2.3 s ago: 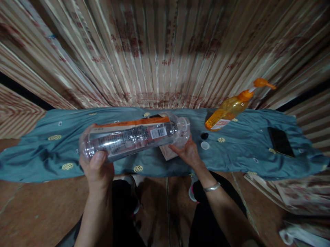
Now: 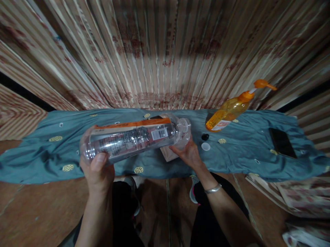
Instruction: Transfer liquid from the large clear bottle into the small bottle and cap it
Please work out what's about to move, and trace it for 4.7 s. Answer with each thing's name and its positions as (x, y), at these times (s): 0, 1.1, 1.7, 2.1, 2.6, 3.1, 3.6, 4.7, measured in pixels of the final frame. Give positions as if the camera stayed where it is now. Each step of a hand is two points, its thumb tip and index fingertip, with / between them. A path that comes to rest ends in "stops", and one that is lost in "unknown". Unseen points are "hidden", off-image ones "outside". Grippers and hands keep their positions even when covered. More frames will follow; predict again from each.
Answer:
left hand: (109, 152)/(97, 132) (110, 150)/(100, 130) (110, 148)/(95, 124) (111, 146)/(98, 124) (110, 145)/(98, 121) (109, 145)/(95, 120) (109, 145)/(94, 121) (109, 148)/(91, 121)

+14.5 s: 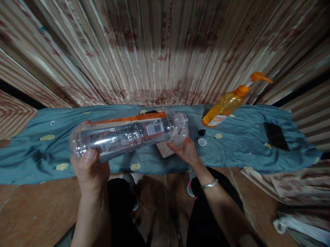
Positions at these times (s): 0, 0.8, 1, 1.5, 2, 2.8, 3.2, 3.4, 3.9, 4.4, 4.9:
left hand: (101, 147)/(77, 112) (101, 147)/(80, 113) (100, 146)/(81, 114) (101, 146)/(80, 117) (101, 145)/(80, 115) (102, 147)/(75, 116) (101, 145)/(76, 115) (100, 145)/(82, 117) (101, 145)/(80, 114) (101, 146)/(76, 113) (102, 144)/(82, 111)

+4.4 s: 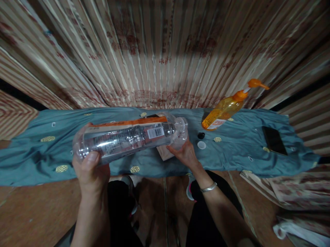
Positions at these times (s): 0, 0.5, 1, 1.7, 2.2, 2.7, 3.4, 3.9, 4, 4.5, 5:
left hand: (104, 149)/(80, 116) (104, 147)/(86, 114) (103, 148)/(93, 123) (104, 148)/(88, 120) (103, 150)/(91, 125) (103, 149)/(94, 130) (103, 149)/(94, 129) (102, 149)/(93, 128) (104, 149)/(88, 124) (104, 145)/(86, 115) (105, 147)/(84, 117)

